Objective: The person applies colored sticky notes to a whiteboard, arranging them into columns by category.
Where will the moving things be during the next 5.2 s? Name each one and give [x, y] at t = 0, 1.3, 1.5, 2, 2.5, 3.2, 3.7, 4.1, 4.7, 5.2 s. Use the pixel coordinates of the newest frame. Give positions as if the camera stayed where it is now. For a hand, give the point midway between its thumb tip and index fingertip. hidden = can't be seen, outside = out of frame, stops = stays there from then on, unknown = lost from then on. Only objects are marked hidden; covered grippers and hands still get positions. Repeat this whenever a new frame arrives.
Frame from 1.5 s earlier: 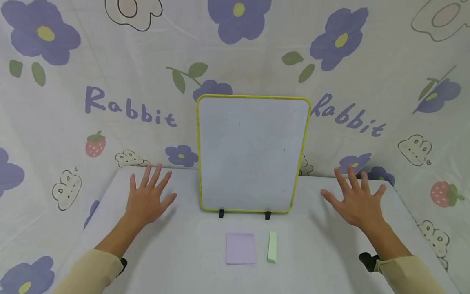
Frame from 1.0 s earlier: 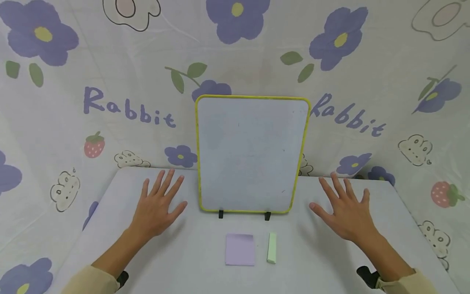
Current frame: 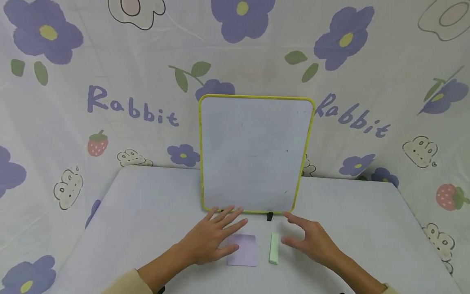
narrow green sticky note: [275, 247] [275, 247] [274, 248] [274, 246] [275, 244] [275, 242] [275, 237] [275, 234] [277, 205] [278, 171]
left hand: [246, 225] [265, 254] [266, 255] unknown
right hand: [282, 219] [275, 242] [276, 241] [277, 239] [276, 237] [275, 232] [276, 226] [276, 222] [279, 198] [280, 176]

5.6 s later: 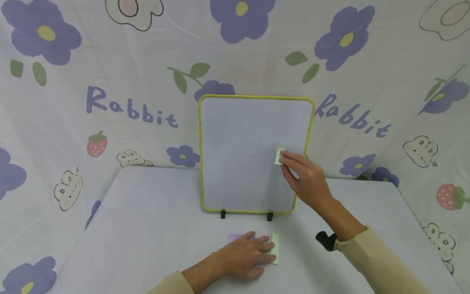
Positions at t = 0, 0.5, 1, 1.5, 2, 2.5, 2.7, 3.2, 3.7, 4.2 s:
narrow green sticky note: [279, 155] [276, 143] [276, 138] [276, 138] [278, 139] stops
left hand: [271, 253] [271, 253] [274, 238] [269, 159] [273, 143] [273, 145] stops
right hand: [281, 162] [278, 149] [279, 146] [279, 147] [279, 145] [280, 147] [281, 146] [282, 144] [281, 145] [281, 152]

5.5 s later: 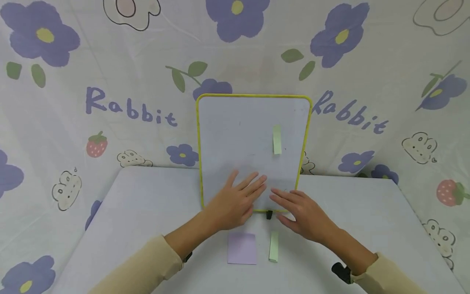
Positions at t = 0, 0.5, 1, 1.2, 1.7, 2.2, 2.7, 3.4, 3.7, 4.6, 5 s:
narrow green sticky note: [274, 246] [274, 246] [274, 246] [274, 246] [273, 244] [273, 242] [273, 240] [273, 241] [273, 238] [272, 192] [275, 175]
left hand: [262, 191] [262, 231] [263, 246] [263, 248] [263, 248] [263, 247] [266, 249] stops
right hand: [274, 201] [275, 231] [275, 238] [275, 238] [275, 237] [274, 235] [274, 234] [274, 231] [275, 228] [275, 196] [276, 181]

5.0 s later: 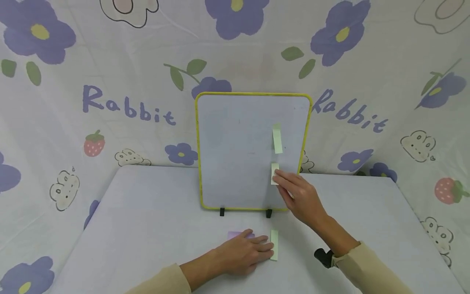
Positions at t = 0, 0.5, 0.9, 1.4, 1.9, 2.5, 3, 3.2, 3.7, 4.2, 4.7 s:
left hand: [267, 247] [267, 247] [267, 247] [267, 248] [266, 218] [266, 172] [267, 170] [267, 170] [267, 171] [268, 173] [266, 177]

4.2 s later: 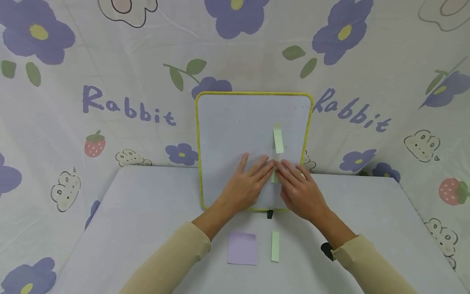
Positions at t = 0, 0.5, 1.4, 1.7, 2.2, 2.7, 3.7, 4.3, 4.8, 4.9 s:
left hand: [269, 173] [267, 178] [232, 224] [230, 235] [231, 237] [230, 237] [230, 237] [227, 243] stops
right hand: [280, 176] [278, 180] [254, 235] [252, 244] [253, 244] stops

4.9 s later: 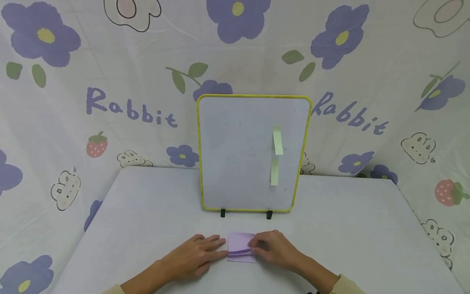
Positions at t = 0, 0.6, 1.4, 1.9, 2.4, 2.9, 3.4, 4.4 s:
square purple sticky note: [241, 243] [240, 239] [241, 238] [241, 233] [240, 228] [237, 192] [238, 162] [242, 135]
right hand: [254, 241] [253, 233] [253, 230] [255, 225] [254, 216] [253, 194] [253, 170] [256, 145]

